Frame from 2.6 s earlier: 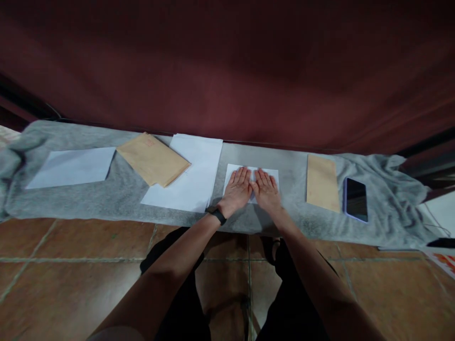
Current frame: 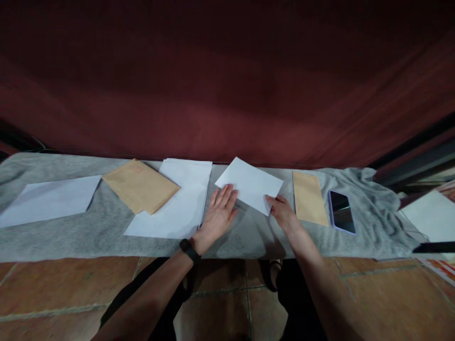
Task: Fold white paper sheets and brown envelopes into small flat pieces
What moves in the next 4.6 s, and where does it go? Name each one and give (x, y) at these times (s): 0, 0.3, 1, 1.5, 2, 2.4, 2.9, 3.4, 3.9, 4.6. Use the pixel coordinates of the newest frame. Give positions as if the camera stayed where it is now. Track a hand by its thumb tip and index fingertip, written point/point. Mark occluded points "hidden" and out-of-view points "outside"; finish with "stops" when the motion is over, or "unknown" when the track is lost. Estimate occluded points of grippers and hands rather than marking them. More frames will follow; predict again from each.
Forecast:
folded white paper sheet: (250, 185) (245, 197) (244, 200) stops
left hand: (236, 210)/(239, 193) (236, 218)/(246, 204) (234, 215)/(237, 216) (227, 207)/(225, 215) (225, 207)/(225, 206) (224, 207)/(222, 198) (241, 216)/(243, 200) (238, 208)/(235, 194) (231, 207)/(225, 193) (242, 218)/(240, 201)
right hand: (265, 198)/(264, 197) (253, 209)/(252, 207) (263, 213)/(258, 207) (259, 204)/(261, 213) (258, 206)/(259, 209) (258, 207)/(261, 203) (237, 210)/(236, 197) (243, 206)/(245, 193) (252, 206)/(256, 192) (244, 213)/(245, 198)

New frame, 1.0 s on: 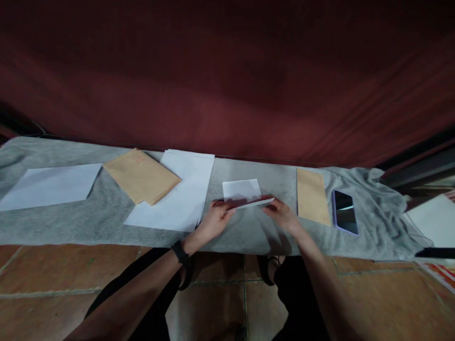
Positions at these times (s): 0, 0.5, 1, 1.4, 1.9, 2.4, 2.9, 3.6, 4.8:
folded white paper sheet: (245, 195) (245, 195) (244, 195) (242, 196) (243, 196) (242, 195) (242, 196) (243, 197) (240, 185)
left hand: (234, 210)/(238, 211) (228, 201)/(225, 209) (226, 201)/(226, 200) (225, 201)/(224, 192) (242, 210)/(245, 194) (239, 203)/(236, 188) (232, 201)/(227, 187) (242, 213)/(241, 196) (238, 185)/(242, 187)
right hand: (264, 209)/(259, 203) (261, 199)/(262, 209) (259, 202)/(260, 204) (260, 202)/(263, 199) (238, 204)/(237, 191) (244, 201)/(246, 188) (254, 201)/(259, 188) (245, 208)/(247, 193) (265, 186)/(259, 185)

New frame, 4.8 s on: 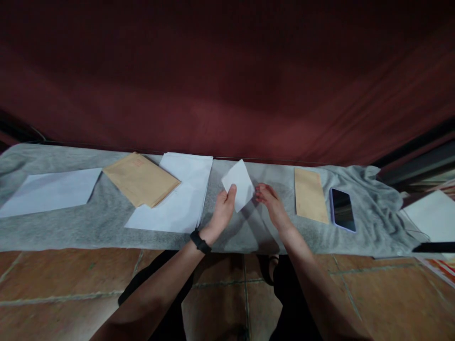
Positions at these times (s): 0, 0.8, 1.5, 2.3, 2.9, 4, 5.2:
folded white paper sheet: (238, 186) (242, 202) stops
left hand: (235, 186)/(240, 188) (224, 208)/(220, 189) (236, 210)/(239, 195) (231, 206)/(225, 191) (244, 225)/(247, 207) (240, 214)/(240, 199) (246, 209)/(241, 192)
right hand: (262, 187)/(257, 186) (256, 197)/(255, 190) (236, 207)/(238, 195) (250, 209)/(255, 194) (245, 216)/(245, 200) (251, 219)/(254, 206) (252, 210)/(257, 195)

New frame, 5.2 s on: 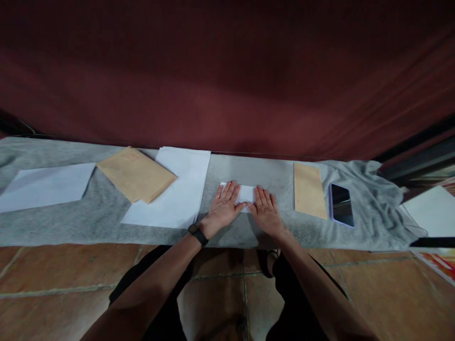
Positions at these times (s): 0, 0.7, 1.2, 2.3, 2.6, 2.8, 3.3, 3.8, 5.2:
folded white paper sheet: (240, 197) (239, 198) (237, 197) (238, 197) (238, 197) (239, 179) (237, 199) (237, 200) (238, 203)
left hand: (244, 205)/(239, 187) (242, 210)/(243, 193) (243, 212)/(246, 198) (244, 211)/(243, 194) (245, 209)/(242, 189) (237, 193)/(228, 170) (241, 204)/(241, 190) (240, 208)/(243, 193) (238, 219)/(234, 200)
right hand: (250, 205)/(256, 191) (249, 206)/(248, 192) (247, 207)/(247, 193) (250, 191)/(254, 187) (252, 189)/(251, 189) (258, 179)/(255, 180) (257, 208)/(250, 208) (239, 203)/(237, 190) (247, 198)/(245, 188)

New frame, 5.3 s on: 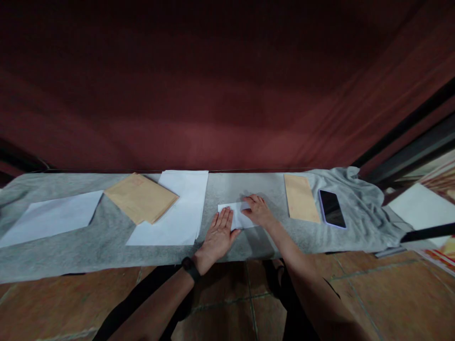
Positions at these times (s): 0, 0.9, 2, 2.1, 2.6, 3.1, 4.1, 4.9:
left hand: (238, 230)/(233, 213) (237, 224)/(236, 208) (233, 229)/(238, 218) (234, 229)/(238, 217) (237, 220)/(234, 207) (238, 222)/(235, 207) (236, 229)/(232, 213) (233, 230)/(236, 214)
right hand: (244, 211)/(242, 201) (249, 226)/(244, 226) (246, 206)/(243, 200) (246, 206)/(243, 200) (238, 215)/(240, 202) (241, 214)/(246, 201) (247, 219)/(252, 206) (236, 223)/(234, 211)

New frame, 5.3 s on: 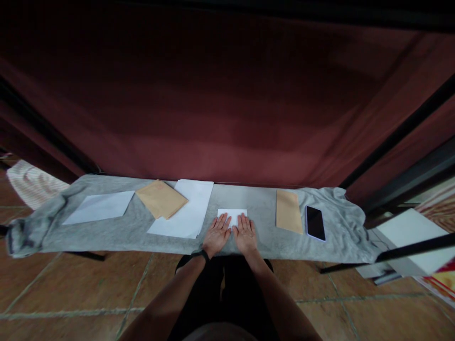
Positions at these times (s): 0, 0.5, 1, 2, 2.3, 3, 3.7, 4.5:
left hand: (229, 230)/(230, 218) (239, 223)/(237, 214) (229, 224)/(227, 213) (228, 225)/(226, 213) (228, 225)/(225, 213) (232, 232)/(230, 218) (235, 225)/(232, 214) (232, 234)/(232, 223)

